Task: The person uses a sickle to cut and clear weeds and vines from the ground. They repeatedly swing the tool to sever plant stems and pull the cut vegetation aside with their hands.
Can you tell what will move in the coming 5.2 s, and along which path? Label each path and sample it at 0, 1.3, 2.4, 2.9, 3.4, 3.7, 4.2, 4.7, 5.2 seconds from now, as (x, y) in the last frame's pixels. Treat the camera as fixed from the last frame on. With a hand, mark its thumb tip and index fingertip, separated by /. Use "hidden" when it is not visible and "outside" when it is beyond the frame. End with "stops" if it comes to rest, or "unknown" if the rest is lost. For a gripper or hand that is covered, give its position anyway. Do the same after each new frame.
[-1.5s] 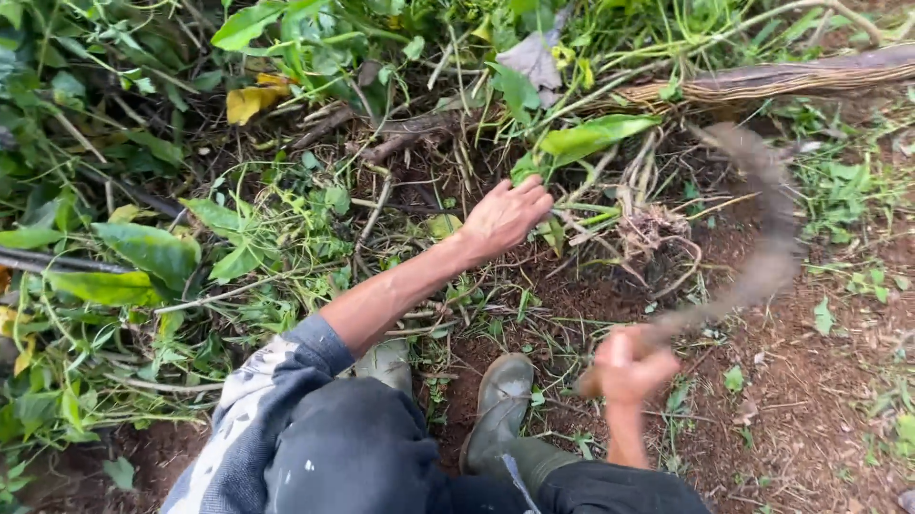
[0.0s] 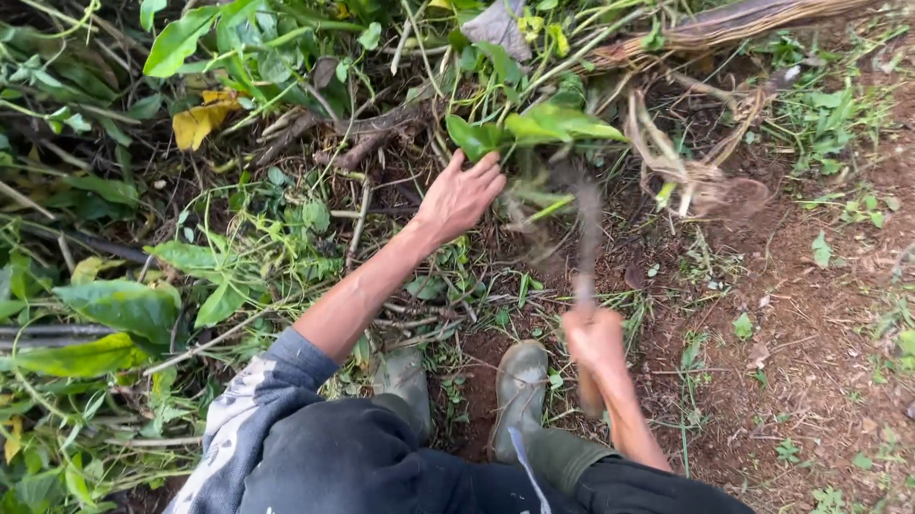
curved sickle with wooden handle: (588, 250) (603, 238) (609, 224) (654, 208) (637, 205) (594, 226) (569, 250) (587, 248) (581, 268)
vine with broad green leaves: (532, 128) (446, 236) (448, 216) stops
green stem with small leaves: hidden hidden (581, 174) (589, 133) (590, 159) (554, 187) (512, 207) (494, 214) (475, 207)
tangle of dried plant fibres: (693, 178) (718, 150) (718, 150) (718, 150) (718, 150) (691, 179) (649, 190) (649, 190) (602, 177)
left hand: (488, 188)/(494, 183) (453, 298)/(424, 302) (557, 213)/(538, 187) (570, 165)/(562, 164) (548, 181)/(550, 176) (527, 208)/(527, 208) (487, 236)/(479, 231) (472, 247)/(459, 236) (449, 241)/(436, 233)
right hand: (568, 320)/(566, 336) (566, 322)/(575, 330) (573, 290)/(572, 299) (614, 277)/(616, 284) (602, 275)/(609, 285) (576, 286)/(577, 290) (555, 309)/(556, 317) (562, 321)/(563, 329) (563, 344)/(569, 358)

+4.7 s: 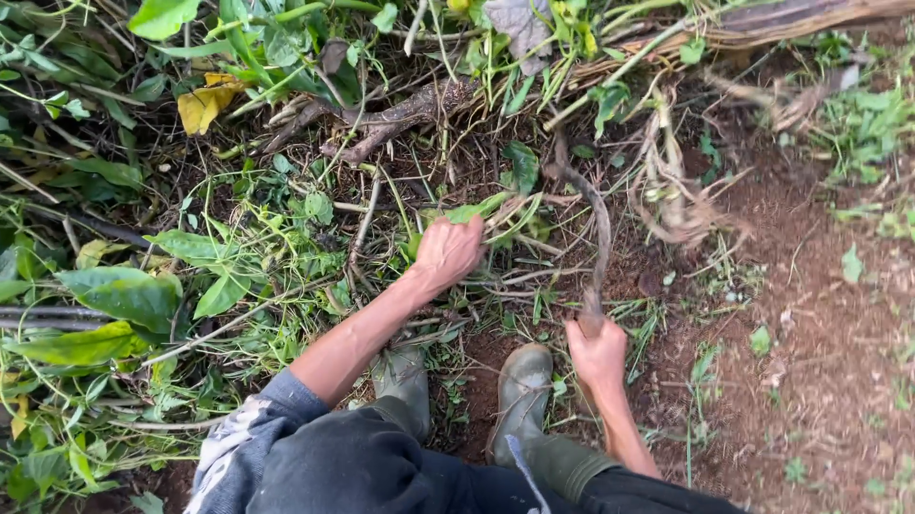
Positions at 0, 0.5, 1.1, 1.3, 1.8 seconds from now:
curved sickle with wooden handle: (602, 257) (594, 277) (576, 283) (573, 239) (566, 228)
green stem with small leaves: (506, 217) (486, 209) (447, 188) (468, 240) hidden
tangle of dried plant fibres: (675, 204) (622, 186) (728, 149) stops
left hand: (481, 250)/(468, 238) (457, 243)/(444, 235) (428, 211)/(405, 224) (455, 262)/(439, 254) (453, 271)/(424, 277)
right hand: (571, 331)/(571, 339) (570, 356)/(576, 370) (562, 355)/(568, 361) (559, 294)/(562, 307) (545, 307)/(552, 317)

